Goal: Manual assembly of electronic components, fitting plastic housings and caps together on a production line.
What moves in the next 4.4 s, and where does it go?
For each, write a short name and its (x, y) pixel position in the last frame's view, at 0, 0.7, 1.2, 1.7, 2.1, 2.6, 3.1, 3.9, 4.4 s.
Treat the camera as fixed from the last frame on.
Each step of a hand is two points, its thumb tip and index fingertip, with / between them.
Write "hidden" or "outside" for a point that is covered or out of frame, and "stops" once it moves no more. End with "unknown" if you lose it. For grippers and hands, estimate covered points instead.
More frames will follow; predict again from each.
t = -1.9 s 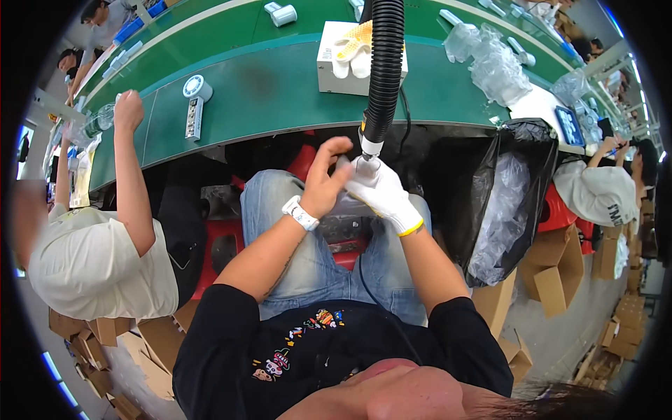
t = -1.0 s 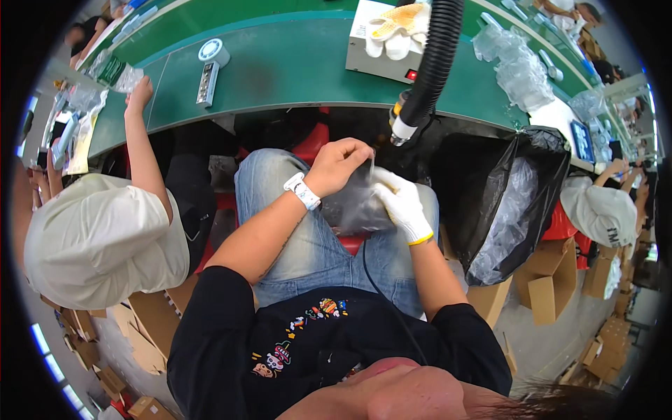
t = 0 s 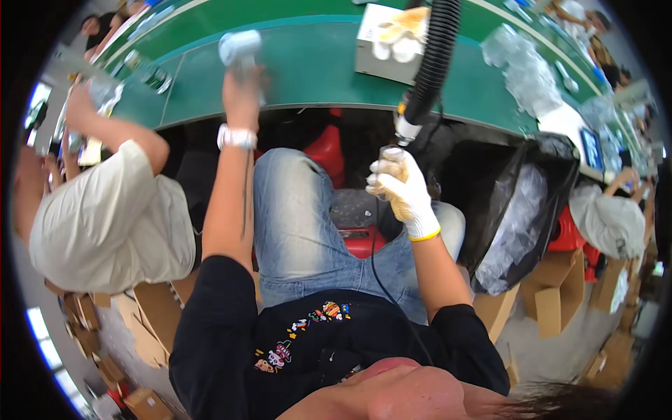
light blue handheld fan: (243, 58) (346, 137) (338, 136) (368, 155) (359, 153) (350, 146) (354, 152) (391, 254) (293, 10)
clear plastic handle cover: (391, 165) (393, 182) (381, 194) (375, 195) (366, 182) (356, 182) (361, 182) (392, 256) outside
left hand: (262, 70)/(256, 66) (355, 136)/(357, 134) (348, 137)/(356, 133) (379, 184)/(379, 143) (378, 187)/(350, 114) (358, 142)/(338, 110) (332, 126)/(342, 111) (384, 266)/(388, 247) (299, 23)/(289, 12)
right hand: (385, 171)/(388, 150) (391, 199)/(410, 181) (382, 211)/(382, 208) (367, 200)/(378, 176) (356, 207)/(360, 179) (373, 196)/(345, 188) (371, 193)/(359, 177) (383, 266)/(385, 256) (508, 60)/(516, 53)

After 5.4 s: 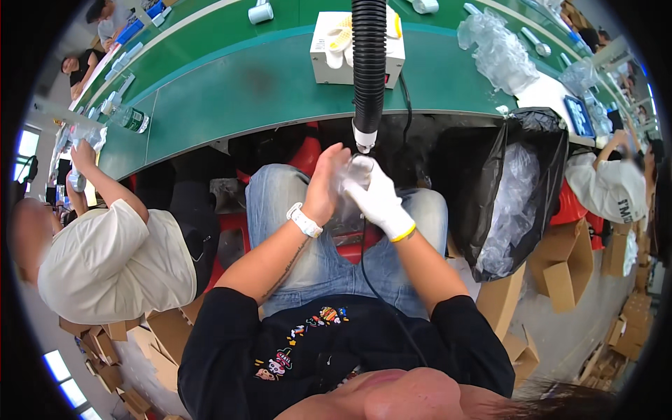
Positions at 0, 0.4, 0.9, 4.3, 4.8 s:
clear plastic handle cover: (359, 171) (365, 174) (359, 164) (403, 178) (409, 178)
small clear plastic bag: (346, 194) (407, 168) (435, 179) hidden hidden
left hand: (317, 151)/(339, 145) (349, 153)/(350, 146) (356, 168)/(369, 175) unknown
right hand: (341, 185)/(350, 157) (425, 173)/(423, 159) (350, 183)/(366, 155) (401, 186)/(408, 180) (400, 185)/(409, 177)

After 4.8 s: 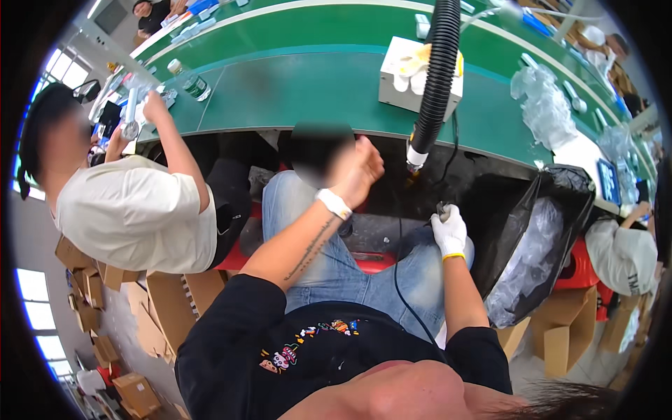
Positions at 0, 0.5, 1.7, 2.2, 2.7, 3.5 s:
left hand: (364, 140)/(371, 150) (353, 93)/(354, 112) (336, 87)/(319, 68) (336, 86)/(322, 72) unknown

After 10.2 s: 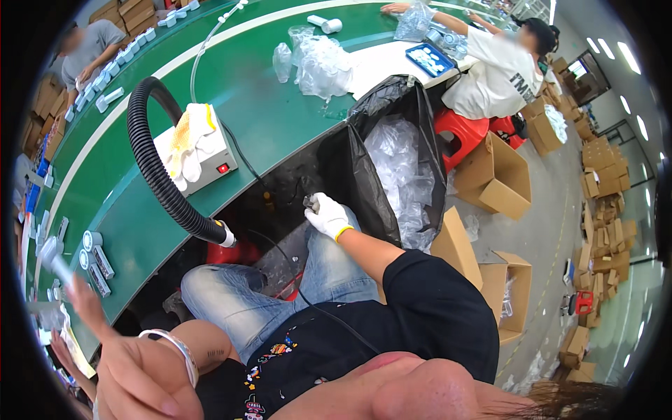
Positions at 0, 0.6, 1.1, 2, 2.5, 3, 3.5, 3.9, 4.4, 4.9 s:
small white earbud: hidden (189, 266) (189, 294) (215, 321) (204, 322) (208, 323) (188, 301) (191, 296) stops

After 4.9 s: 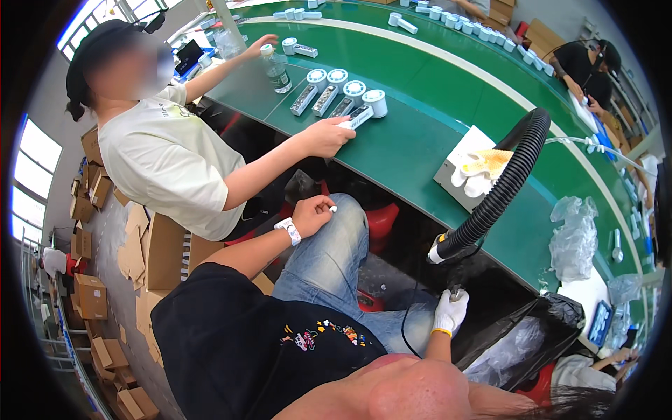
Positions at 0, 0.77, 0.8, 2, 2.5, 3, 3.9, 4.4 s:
clear plastic handle cover: (456, 294) (452, 291) (452, 295) (448, 296) (454, 302) (424, 255) (408, 290) (395, 279)
light blue handheld fan: (366, 110) (366, 110) (366, 110) (366, 110) (377, 111) (382, 204) (418, 258) (396, 248)
left hand: (329, 214)/(331, 208) (322, 214)/(324, 207) (321, 214)/(323, 207) (192, 388)/outside (369, 118)/(359, 106) (380, 226)/(385, 219) (414, 270)/(425, 254) (400, 244)/(406, 222)
right hand: (448, 292)/(458, 292) (444, 293)/(455, 293) (444, 294)/(455, 294) (442, 300)/(450, 299) (443, 297)/(455, 296) (409, 256)/(425, 240) (392, 285)/(424, 275) (417, 273)/(415, 258)

